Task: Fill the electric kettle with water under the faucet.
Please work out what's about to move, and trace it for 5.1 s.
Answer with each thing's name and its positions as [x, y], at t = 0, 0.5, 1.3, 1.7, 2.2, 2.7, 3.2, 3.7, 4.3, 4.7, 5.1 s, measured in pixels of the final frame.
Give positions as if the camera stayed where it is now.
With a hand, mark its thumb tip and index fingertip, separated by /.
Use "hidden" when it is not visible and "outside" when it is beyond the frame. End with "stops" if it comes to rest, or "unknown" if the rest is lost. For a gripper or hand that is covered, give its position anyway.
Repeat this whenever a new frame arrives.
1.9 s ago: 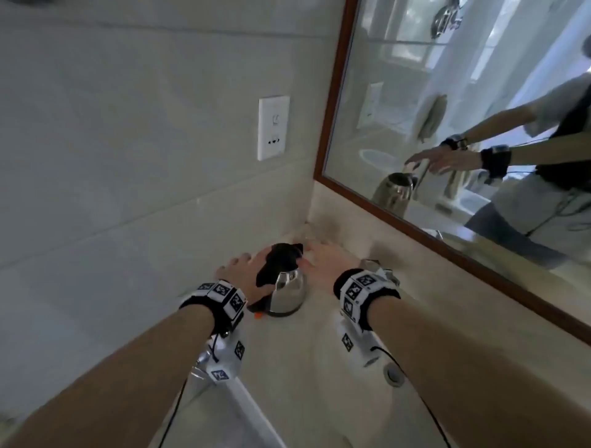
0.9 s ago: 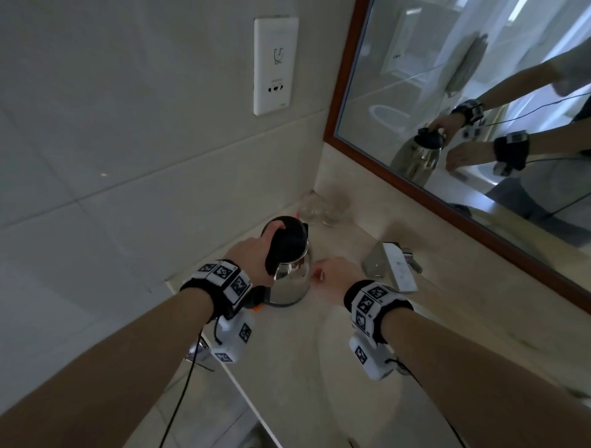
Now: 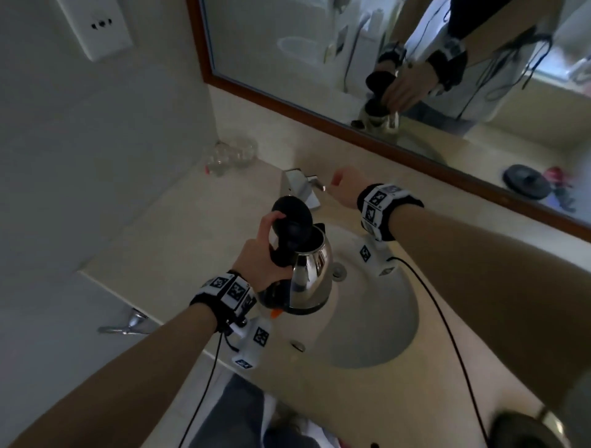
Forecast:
steel electric kettle with black lid and handle: [301, 263] [296, 237] [301, 224] stops
left hand: [295, 266]/[283, 215] [292, 246]/[289, 206] [293, 236]/[288, 195] stops

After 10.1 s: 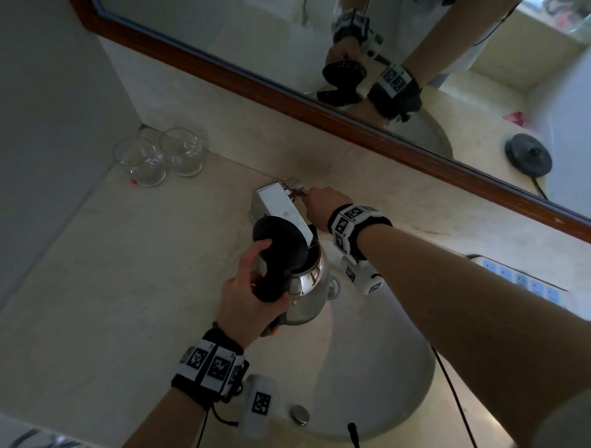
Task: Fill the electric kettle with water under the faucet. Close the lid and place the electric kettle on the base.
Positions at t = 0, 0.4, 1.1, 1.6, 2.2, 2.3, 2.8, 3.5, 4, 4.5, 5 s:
steel electric kettle with black lid and handle: [295, 275] [295, 276] [295, 275] [294, 275] [294, 275] [293, 274] [294, 274] [291, 277] [294, 280] [294, 288] [320, 295]
left hand: [288, 291]/[268, 241] [290, 291]/[267, 241] [288, 291]/[268, 241] [290, 290]/[269, 241] [289, 290]/[268, 240] [288, 290]/[267, 240] [291, 289]/[268, 240] [287, 291]/[270, 241] [290, 292]/[269, 240] [290, 306]/[273, 253] [328, 317]/[313, 261]
right hand: [309, 201]/[314, 205] [309, 201]/[313, 205] [309, 200]/[313, 204] [308, 199]/[313, 204] [308, 200]/[314, 204] [308, 200]/[314, 204] [309, 199]/[314, 204] [308, 216]/[307, 219] [312, 328]/[302, 326] [242, 353]/[240, 348] [276, 337]/[277, 333]

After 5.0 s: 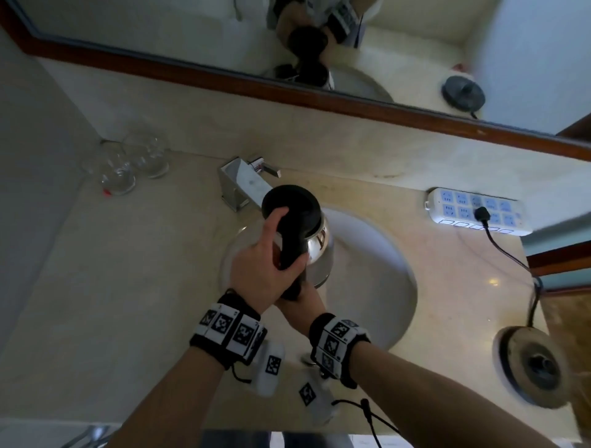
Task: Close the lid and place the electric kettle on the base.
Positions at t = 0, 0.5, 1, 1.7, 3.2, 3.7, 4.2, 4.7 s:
steel electric kettle with black lid and handle: [298, 242] [372, 243] [426, 255] [565, 242] hidden outside outside outside
left hand: [307, 254]/[283, 210] [394, 216]/[388, 189] [458, 230]/[459, 205] [498, 275]/[513, 318] unknown
right hand: [271, 291]/[272, 289] [341, 302]/[356, 308] [391, 313]/[417, 324] [514, 301]/[537, 316] unknown

